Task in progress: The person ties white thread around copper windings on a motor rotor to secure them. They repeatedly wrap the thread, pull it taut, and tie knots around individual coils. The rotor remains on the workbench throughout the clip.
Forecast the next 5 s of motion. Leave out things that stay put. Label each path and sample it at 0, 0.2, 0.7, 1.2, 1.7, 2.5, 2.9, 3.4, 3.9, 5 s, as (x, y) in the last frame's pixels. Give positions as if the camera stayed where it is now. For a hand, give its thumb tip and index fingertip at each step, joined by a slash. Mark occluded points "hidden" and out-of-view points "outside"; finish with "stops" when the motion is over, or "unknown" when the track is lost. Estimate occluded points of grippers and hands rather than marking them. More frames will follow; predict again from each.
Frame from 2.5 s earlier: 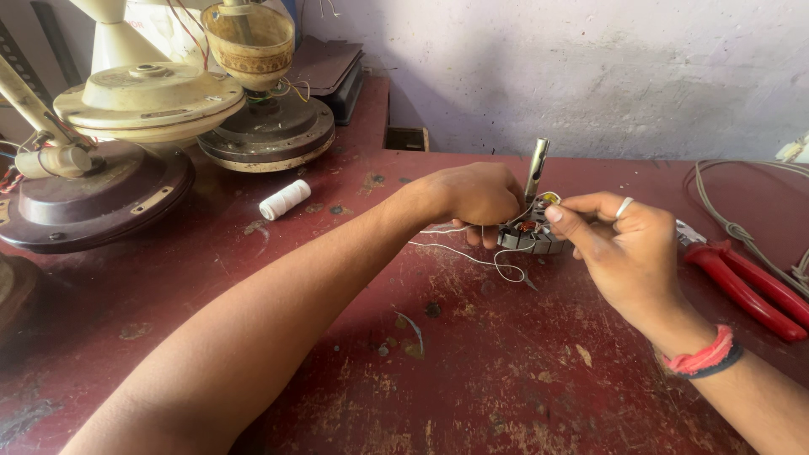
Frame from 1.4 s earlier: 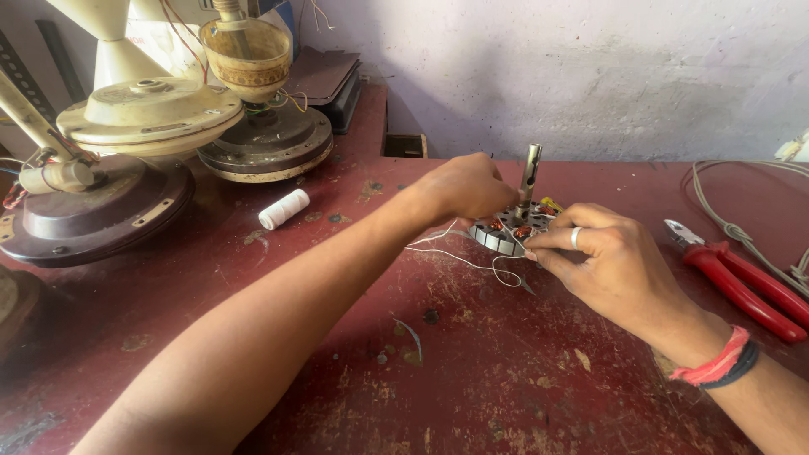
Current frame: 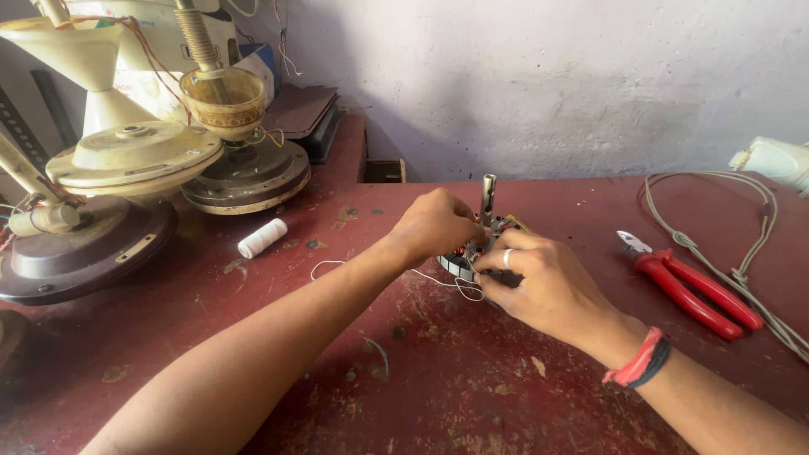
motor rotor with copper coils and shaft: (483, 248) (488, 250) (462, 242) (466, 244) (470, 247) (476, 242) (471, 245) stops
length of white thread: (436, 279) (357, 270) (348, 276) (364, 284) (463, 284) (443, 305) (450, 292) (461, 307) (468, 285) (478, 395)
left hand: (482, 236)/(469, 234) (480, 218)/(463, 223) (457, 247)/(457, 266) (448, 243)/(457, 268) (426, 243)/(432, 236) (458, 258)/(468, 245) (417, 222)/(415, 219) (417, 214)/(406, 208) (487, 348)/(461, 349) (495, 293)/(490, 335)
right hand: (483, 284)/(477, 268) (483, 291)/(479, 276) (472, 247)/(469, 231) (470, 276)/(461, 228) (438, 360)/(443, 350) (478, 271)/(491, 248) (444, 359)/(453, 348) (443, 442)/(459, 439) (493, 423)/(522, 435) (521, 390)/(548, 407)

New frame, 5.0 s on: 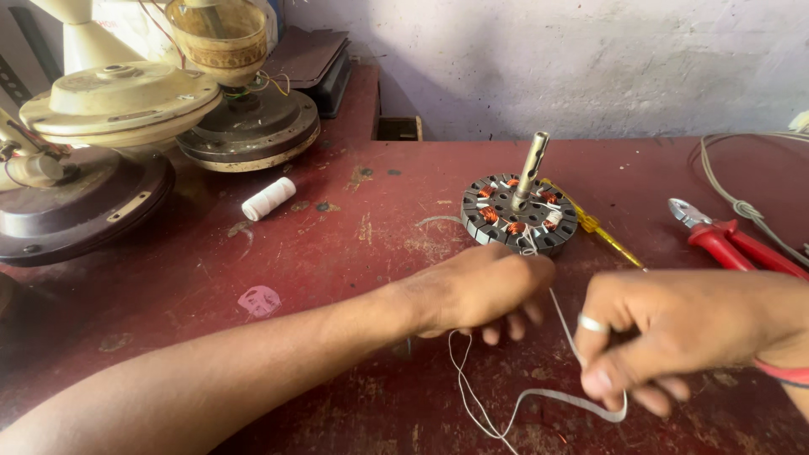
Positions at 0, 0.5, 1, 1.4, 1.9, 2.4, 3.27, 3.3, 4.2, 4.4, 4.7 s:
motor rotor with copper coils and shaft: (518, 212) (518, 212) (518, 212) (526, 210) (526, 213) (526, 216) (532, 218) (532, 218) (536, 217) (530, 217) (526, 213)
length of white thread: (531, 392) (512, 410) (517, 421) (470, 362) (470, 372) (468, 380) (479, 392) (480, 392) (489, 415) (483, 414) (478, 378)
left hand: (556, 273)/(543, 321) (521, 346)/(491, 362) (532, 350)/(493, 357) (510, 236)/(525, 210) (516, 246)/(521, 234) (517, 244)/(517, 234) (524, 244)/(521, 235) (525, 244)/(522, 235) (532, 243)/(526, 234) (522, 235)/(497, 233) (524, 254)/(505, 248)
right hand: (588, 391)/(619, 412) (593, 425)/(588, 432) (518, 294)/(518, 313) (491, 338)/(493, 329) (477, 357)/(494, 361) (476, 363)/(509, 366) (477, 364)/(502, 365) (477, 364)/(503, 366) (475, 374)/(507, 376) (469, 379)/(496, 376) (498, 368)/(524, 361)

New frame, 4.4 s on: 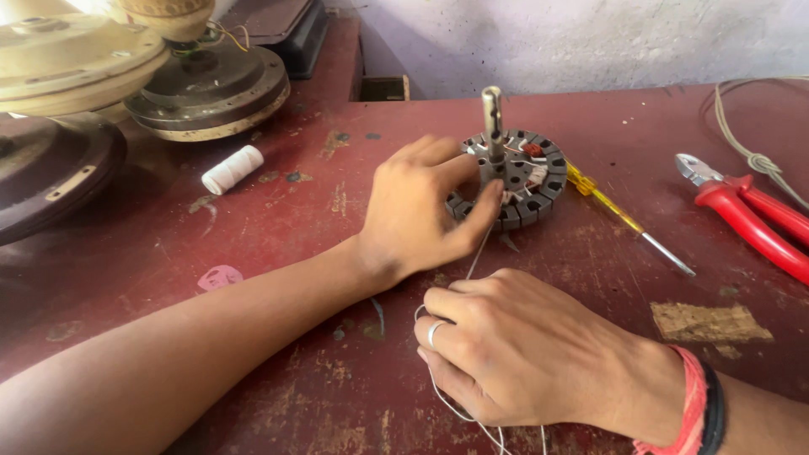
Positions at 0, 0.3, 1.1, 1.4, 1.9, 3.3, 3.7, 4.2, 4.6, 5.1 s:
motor rotor with copper coils and shaft: (506, 179) (503, 175) (489, 174) (490, 175) (489, 177) (486, 172) (487, 171) (488, 177) (484, 170) (481, 168)
length of white thread: (445, 397) (434, 361) (430, 371) stops
left hand: (496, 200)/(469, 199) (499, 222)/(480, 215) (477, 246)/(485, 238) (480, 251)/(485, 241) (482, 244)/(485, 241) (475, 238)/(477, 237) (475, 233)/(481, 233) stops
right hand: (431, 360)/(460, 356) (456, 350)/(486, 341) (518, 205)/(504, 185) (519, 212)/(504, 194) (515, 216)/(507, 195) (505, 208)/(495, 184) (500, 214)/(502, 194) (512, 209)/(504, 194) (503, 209)/(499, 187) (505, 202)/(498, 188)

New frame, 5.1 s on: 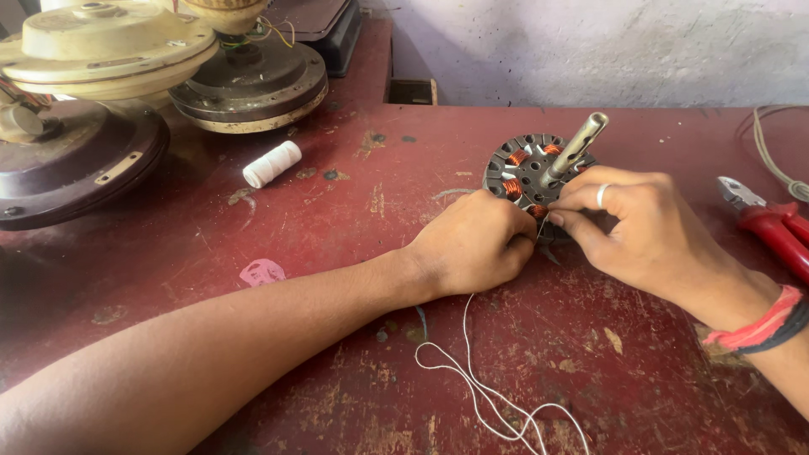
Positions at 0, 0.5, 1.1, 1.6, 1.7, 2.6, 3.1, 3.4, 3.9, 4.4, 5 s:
motor rotor with copper coils and shaft: (542, 186) (545, 187) (549, 190) (573, 202) (579, 201) (590, 202) (569, 203) (594, 207) stops
length of white thread: (471, 379) (471, 380) (471, 381) (479, 389) (491, 398) (463, 393) (458, 350) (460, 273) (485, 277) (508, 352) (487, 329)
left hand: (522, 246)/(524, 248) (523, 246)/(526, 248) (524, 248)/(531, 249) (510, 302)/(511, 297) (493, 322)/(488, 320) unknown
right hand: (559, 219)/(552, 205) (560, 222)/(552, 199) (556, 231)/(559, 213) (607, 204)/(607, 195) (613, 199)/(614, 190) (571, 246)/(566, 233) (635, 231)/(590, 229) (576, 264)/(546, 256) (563, 412)/(568, 419) (591, 383)/(532, 333) (567, 240)/(578, 216)

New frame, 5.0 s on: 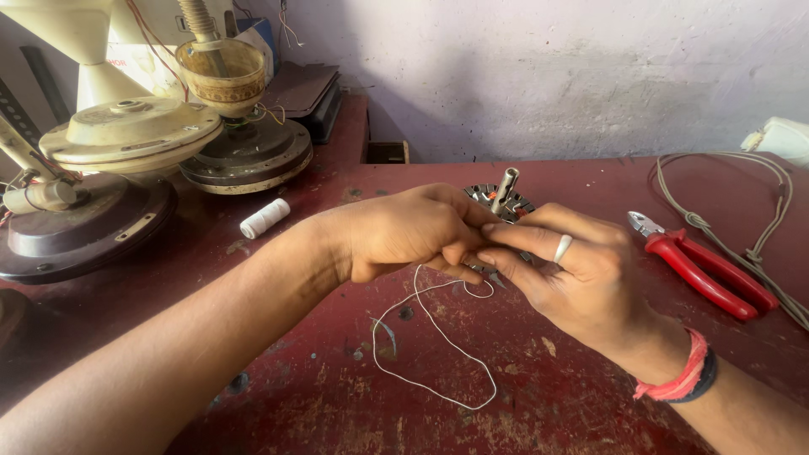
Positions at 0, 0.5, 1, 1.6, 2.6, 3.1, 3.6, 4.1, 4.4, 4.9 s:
length of white thread: (436, 329) (441, 334) (449, 397) (453, 400) (450, 404) (447, 402) (445, 393) (446, 379) stops
left hand: (469, 252)/(508, 239) (510, 229)/(505, 251) (492, 255)/(495, 264) (483, 254)/(481, 273) (462, 241)/(458, 272) (458, 235)/(449, 270) (455, 226)/(449, 259) (463, 245)/(464, 275) (472, 255)/(473, 286) (481, 263)/(468, 288)
right hand: (488, 253)/(491, 235) (530, 217)/(521, 217) (498, 240)/(490, 236) (542, 198)/(528, 208) (531, 210)/(531, 210) (528, 213)/(527, 212) (526, 215)/(525, 215) (525, 219)/(524, 219) (517, 232)/(516, 226) (509, 236)/(508, 226)

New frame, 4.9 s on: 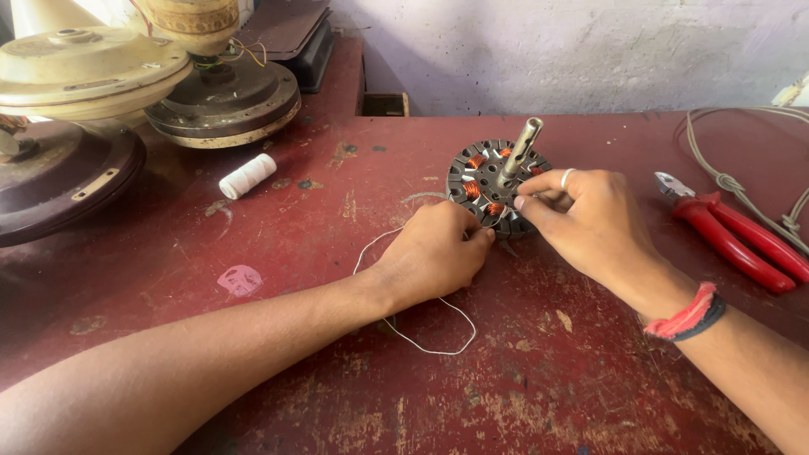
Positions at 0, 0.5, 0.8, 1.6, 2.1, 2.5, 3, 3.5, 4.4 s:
length of white thread: (449, 353) (448, 352) (449, 352) (364, 249) (365, 228) (365, 224) (379, 165) (377, 162) (421, 173)
left hand: (490, 231)/(475, 257) (498, 229)/(487, 249) (484, 238)/(484, 253) (492, 225)/(504, 207) (472, 181)/(493, 198) (486, 183)/(488, 216) (465, 172)/(473, 210) (440, 167)/(450, 203) (497, 225)/(480, 237)
right hand: (523, 201)/(522, 190) (515, 187)/(517, 185) (536, 180)/(537, 178) (516, 200)/(508, 184) (513, 209)/(520, 205) (503, 223)/(495, 196) (506, 238)/(489, 215) (505, 233)/(486, 209) (460, 373)/(475, 364)

